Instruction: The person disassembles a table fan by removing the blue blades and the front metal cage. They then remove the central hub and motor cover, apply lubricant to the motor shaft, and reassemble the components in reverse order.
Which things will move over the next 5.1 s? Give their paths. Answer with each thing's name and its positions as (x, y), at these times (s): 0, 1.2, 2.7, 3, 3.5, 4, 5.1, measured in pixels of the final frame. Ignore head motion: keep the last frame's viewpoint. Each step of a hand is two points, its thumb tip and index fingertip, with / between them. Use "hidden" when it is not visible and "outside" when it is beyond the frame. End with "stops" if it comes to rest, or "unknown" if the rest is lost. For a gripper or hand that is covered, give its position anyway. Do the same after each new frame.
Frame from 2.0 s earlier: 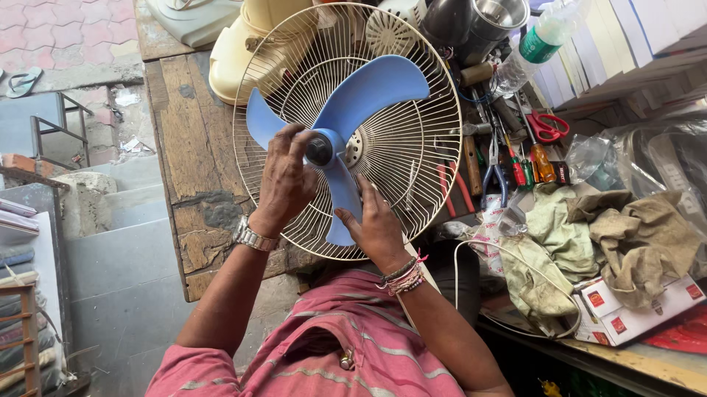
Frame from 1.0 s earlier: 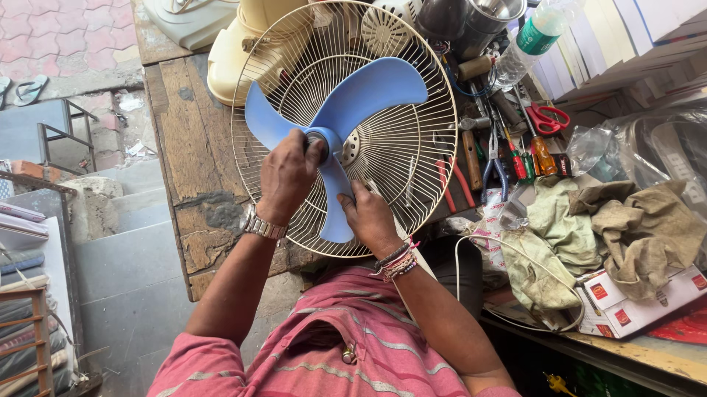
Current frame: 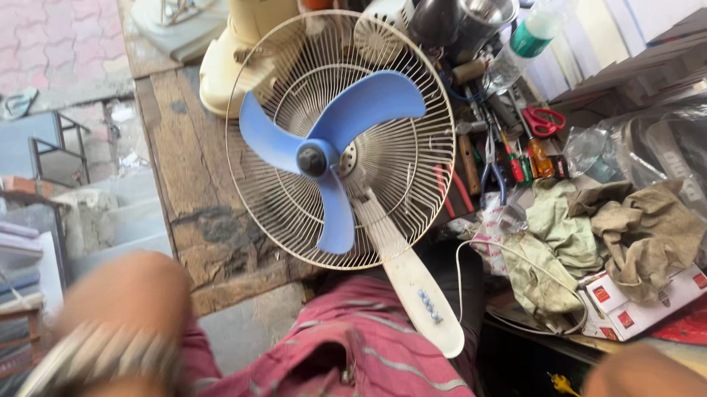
left hand: (230, 137)/(218, 112) (307, 157)/(299, 125) (311, 170)/(304, 140) (303, 171)/(311, 158) (314, 172)/(311, 149) (317, 174)/(301, 145) (300, 171)/(311, 158)
right hand: (498, 218)/(545, 184) (569, 185)/(614, 149) (326, 201)/(338, 206) (324, 201)/(336, 204) (320, 204)/(334, 204) stops

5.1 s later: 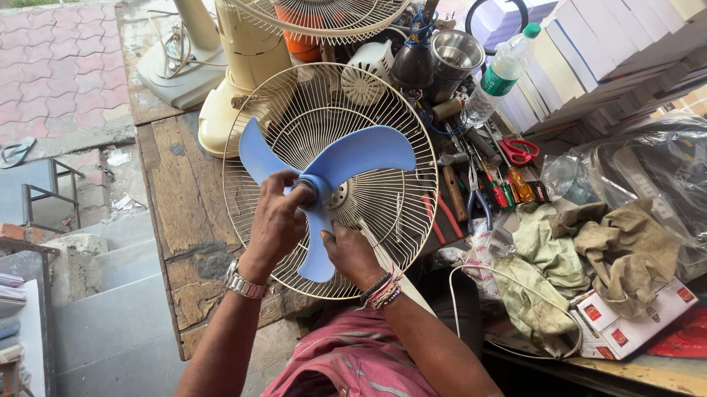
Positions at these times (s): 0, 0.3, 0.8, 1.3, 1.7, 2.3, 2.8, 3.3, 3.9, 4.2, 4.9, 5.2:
blue three-blade fan propeller: (313, 187) (311, 189) (309, 188) (307, 192) (312, 190) (313, 188) (313, 189) (343, 172) (345, 179) (339, 180) (349, 175) (355, 173)
black blade retaining knob: (304, 193) (302, 195) (278, 194) (270, 221) (289, 224) (300, 220) (297, 225) (320, 205) (317, 210) (313, 213) (327, 206) (334, 202)
white fan body with rear wire cage: (334, 192) (334, 192) (334, 192) (334, 192) (334, 192) (338, 180) (334, 176) (337, 174) (346, 181) stops
left hand: (299, 205)/(311, 192) (308, 203)/(301, 188) (265, 202)/(271, 185) (282, 198)/(274, 191) (280, 194)/(285, 207) (295, 192)/(305, 198) (296, 196)/(303, 201) (329, 174)/(332, 189) (324, 174)/(330, 180) (308, 171)/(327, 189) (319, 169)/(335, 183) (326, 165)/(340, 178)
right hand: (322, 234)/(328, 236) (319, 235)/(328, 237) (315, 232)/(328, 234) (313, 220)/(332, 216) (306, 202)/(339, 186) (301, 196)/(336, 184) (303, 196)/(334, 180) (351, 174)/(342, 178) (353, 186)/(346, 182) (484, 217)/(486, 214) (430, 220)/(443, 203) (477, 207)/(505, 188)

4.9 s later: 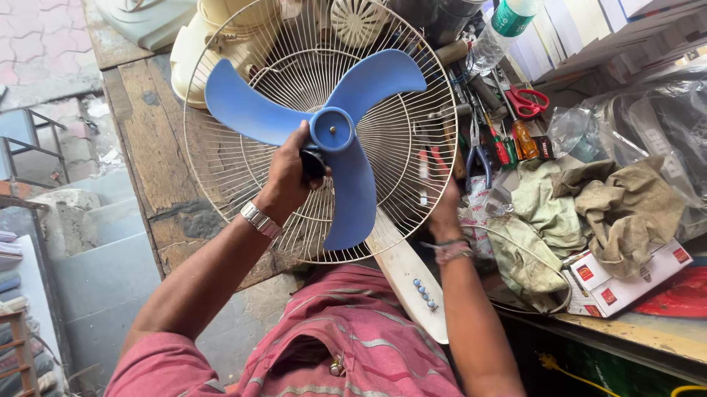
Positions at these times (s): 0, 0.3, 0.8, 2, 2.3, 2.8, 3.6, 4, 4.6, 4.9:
blue three-blade fan propeller: (331, 129) (339, 126) (333, 125) (337, 133) (343, 121) (342, 123) (336, 138) (342, 119) (338, 132) (344, 125)
silver metal socket tool: hidden (509, 146) (360, 139) (365, 125) (407, 132) (411, 149) (358, 139) (383, 147) (406, 140) (388, 140)
left hand: (300, 123)/(319, 138) (307, 118)/(325, 133) (304, 113)/(324, 127) (312, 113)/(331, 127) (310, 118)/(329, 131) (310, 124)/(325, 140) (310, 125)/(331, 138) (309, 124)/(328, 143) (306, 129)/(320, 146) (310, 130)/(323, 148)
right hand: (424, 177)/(439, 158) (474, 163)/(507, 140) (344, 131)/(350, 122) (352, 124)/(357, 116) (413, 145)/(416, 133) (400, 164)/(398, 143) (368, 141)/(368, 129) (371, 152)/(375, 135) (401, 148)/(401, 133) (378, 146)/(376, 135)

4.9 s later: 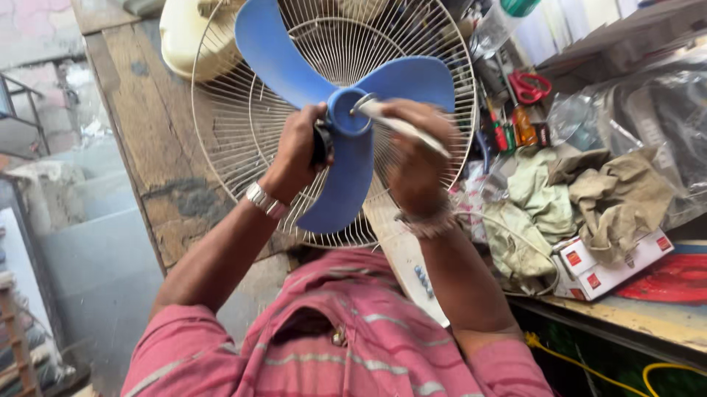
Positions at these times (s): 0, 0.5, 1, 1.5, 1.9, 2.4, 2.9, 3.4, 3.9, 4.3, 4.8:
blue three-blade fan propeller: (350, 111) (347, 110) (341, 123) (340, 124) (345, 113) (344, 122) (340, 124) (345, 113) (320, 96) (320, 96) (343, 99)
black blade retaining knob: (321, 144) (318, 142) (311, 154) (313, 155) (314, 145) (313, 152) (310, 153) (314, 143) (282, 123) (281, 131) hidden
white fan body with rear wire cage: (337, 116) (334, 114) (327, 126) (328, 126) (331, 117) (330, 124) (328, 127) (332, 117) (307, 103) (306, 103) (317, 106)
silver metal socket tool: (401, 126) (408, 129) (393, 124) (366, 122) (408, 124) (389, 121) (367, 116) (385, 122) (474, 174) (438, 127) hidden
left hand: (316, 115)/(329, 134) (315, 114)/(326, 134) (312, 114)/(323, 124) (314, 117)/(328, 128) (313, 112)/(325, 131) (311, 113)/(327, 121) (312, 113)/(327, 125) (311, 111)/(321, 128) (289, 89)/(297, 101) (292, 86)/(298, 105) (297, 126)/(288, 99)
right hand: (391, 131)/(389, 121) (383, 133)/(387, 113) (388, 126)/(390, 109) (375, 124)/(377, 111) (388, 131)/(390, 115) (387, 117)/(386, 99) (380, 118)/(380, 106) (384, 129)/(388, 112) (490, 141)/(478, 147) (446, 121)/(450, 108) (360, 136)/(317, 70)

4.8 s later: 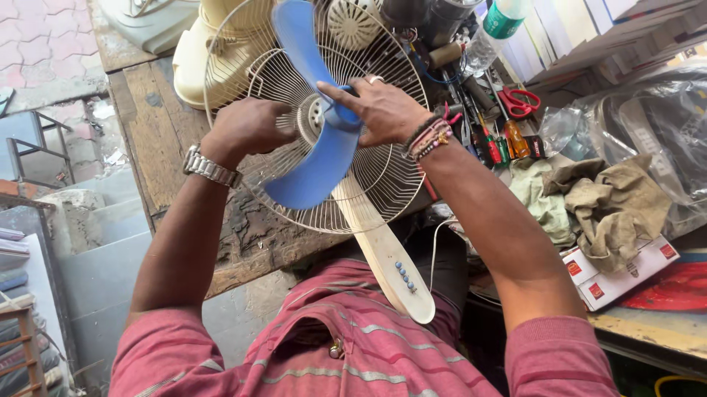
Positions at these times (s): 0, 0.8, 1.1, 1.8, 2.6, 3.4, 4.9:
blue three-blade fan propeller: (342, 108) (349, 110) (343, 103) (347, 112) (533, 64) (497, 126) (497, 126)
white fan body with rear wire cage: (318, 116) (329, 132) (324, 127) (328, 125) (330, 126) (341, 122) (320, 130)
left hand: (299, 135)/(291, 109) (315, 131)/(300, 139) (306, 137)/(317, 139) (315, 148)/(332, 137) (313, 171)/(340, 144) (376, 184)/(361, 162) (355, 259)/(341, 245)
right hand: (360, 144)/(318, 81) (365, 141)/(335, 72) (346, 130)/(325, 74) (333, 127)/(354, 96) (515, 87)/(539, 47) (392, 223)/(390, 182) (334, 137)/(335, 129)

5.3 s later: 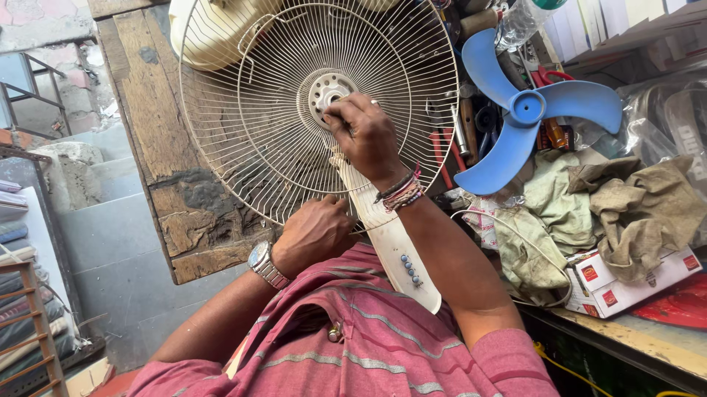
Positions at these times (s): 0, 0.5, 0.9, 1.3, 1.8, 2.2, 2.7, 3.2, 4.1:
white fan body with rear wire cage: (330, 99) (330, 101) (317, 112) (309, 114) (306, 118) (312, 111) (309, 107) (313, 108) (316, 107)
left hand: (361, 239)/(343, 227) (356, 243)/(345, 227) (349, 235)/(332, 229) (340, 156)/(339, 138) (311, 37)/(309, 62) (257, 87)/(258, 93) (351, 122)/(362, 122) (319, 59)/(331, 72) (295, 127)/(285, 142)
right hand: (326, 119)/(329, 112) (395, 85)/(399, 86) (364, 149)/(366, 146) (365, 146)/(367, 142) (325, 212)/(326, 173) (334, 203)/(330, 170) stops

